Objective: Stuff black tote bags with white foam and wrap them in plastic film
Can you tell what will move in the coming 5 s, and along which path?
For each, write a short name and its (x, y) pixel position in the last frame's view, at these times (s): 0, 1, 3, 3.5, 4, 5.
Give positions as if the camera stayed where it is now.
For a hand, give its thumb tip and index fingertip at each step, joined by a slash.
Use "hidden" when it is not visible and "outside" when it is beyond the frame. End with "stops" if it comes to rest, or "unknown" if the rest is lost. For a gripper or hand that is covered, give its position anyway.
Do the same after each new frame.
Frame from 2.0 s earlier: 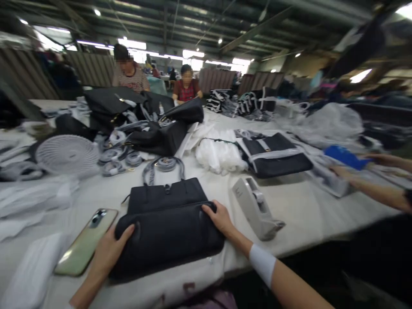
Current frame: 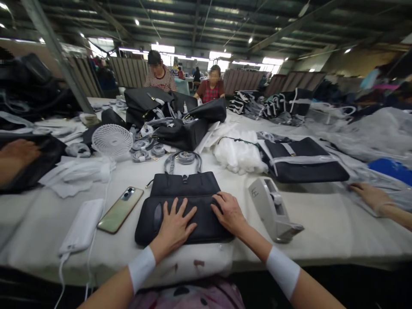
long translucent wrapping strip: hidden hidden hidden (194, 246) (177, 228) (147, 197)
right hand: (214, 205)/(212, 198) (223, 193)/(221, 188) (251, 284)/(252, 261) (221, 272)/(214, 252) unknown

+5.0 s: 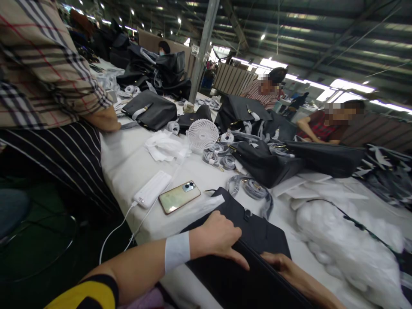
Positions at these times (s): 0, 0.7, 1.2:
black tote bag: (241, 253) (229, 261) (235, 261)
left hand: (254, 273)/(231, 239) (244, 251)/(224, 235) (241, 245)/(222, 233)
right hand: (261, 270)/(257, 278) (304, 297)/(290, 295) (260, 261)/(255, 250)

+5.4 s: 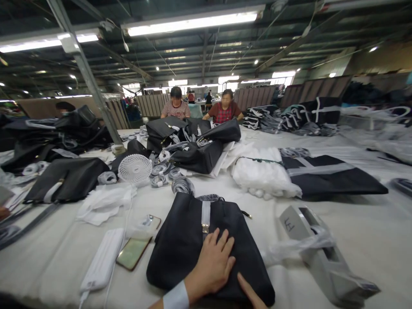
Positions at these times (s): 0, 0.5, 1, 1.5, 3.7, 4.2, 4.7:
black tote bag: (207, 249) (207, 247) (204, 234) (203, 236) hidden (212, 239) (209, 252)
coiled wrapped shoulder strap: (183, 185) (183, 185) (194, 182) (204, 180) stops
left hand: (236, 258)/(235, 237) (217, 260)/(221, 235) stops

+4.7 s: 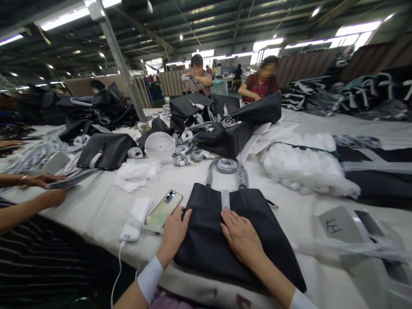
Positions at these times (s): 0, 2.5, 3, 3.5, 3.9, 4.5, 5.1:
black tote bag: (232, 236) (226, 239) (228, 236) (222, 232) (230, 233) (243, 228) (244, 227)
white foam sheet: hidden (390, 197) (314, 224) (266, 242) (365, 256) (308, 249) (310, 252)
left hand: (190, 210)/(186, 210) (242, 243)/(237, 220) (253, 226)/(241, 231) (275, 227)/(273, 230) (288, 236)/(281, 235) (281, 231)/(276, 234) (278, 229)/(274, 233)
right hand: (224, 223)/(221, 213) outside unknown

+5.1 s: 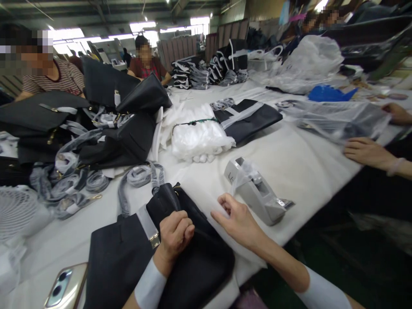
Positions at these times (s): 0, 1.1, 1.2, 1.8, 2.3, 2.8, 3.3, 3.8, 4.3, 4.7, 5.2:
black tote bag: (158, 253) (156, 255) (156, 255) (158, 254) (154, 263) (155, 266) (156, 264) (158, 260) (159, 263) (162, 264) (155, 254)
white foam sheet: (219, 219) (207, 215) (207, 214) (195, 206) (200, 215) (207, 225) hidden hidden hidden hidden hidden
left hand: (190, 223)/(192, 226) (185, 222)/(188, 224) (185, 222)/(188, 225) (185, 217)/(189, 222) (196, 208)/(197, 197) (196, 205)/(192, 213) (196, 204)/(192, 212) (198, 205)/(194, 211) (205, 218)/(202, 214) (202, 209)/(202, 206) (188, 198)/(191, 189)
right hand: (213, 212)/(214, 205) (191, 195)/(195, 195) (196, 189)/(198, 187) (182, 205)/(185, 207) (192, 215)/(188, 220) (217, 238)/(220, 249) (216, 251)/(213, 251) (214, 241)/(218, 247) (202, 239)/(209, 238) (192, 226)/(198, 219) (184, 228)/(190, 232)

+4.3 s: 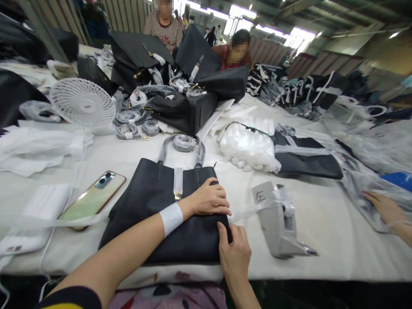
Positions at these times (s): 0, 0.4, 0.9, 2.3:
black tote bag: (169, 215) (173, 217) (169, 206) (155, 209)
left hand: (230, 210)/(226, 205) (229, 201)/(228, 199) (221, 185)/(227, 180) (191, 161)/(205, 161)
right hand: (220, 222)/(221, 226) (225, 208)/(227, 206) (210, 205)/(208, 211) (195, 181)/(197, 177)

